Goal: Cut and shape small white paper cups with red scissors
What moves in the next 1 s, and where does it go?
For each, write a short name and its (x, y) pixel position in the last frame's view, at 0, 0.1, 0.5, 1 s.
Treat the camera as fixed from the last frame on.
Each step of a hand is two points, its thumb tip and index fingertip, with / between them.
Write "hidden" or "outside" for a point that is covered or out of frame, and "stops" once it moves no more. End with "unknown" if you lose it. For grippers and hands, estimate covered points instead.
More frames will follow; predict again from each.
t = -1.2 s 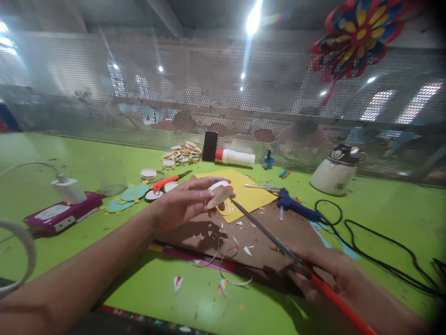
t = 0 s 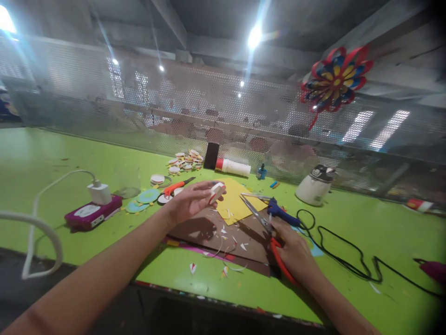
red-handled scissors: (270, 233) (268, 229) (277, 226) (265, 204)
small white paper cup piece: (217, 189) (215, 189) (219, 191) (235, 184)
left hand: (209, 193)/(220, 185) (210, 193)/(219, 185) (218, 200)/(227, 183) (238, 197)/(241, 174)
right hand: (274, 242)/(265, 225) (275, 242)/(266, 222) (273, 232)/(271, 217) (257, 205)/(250, 211)

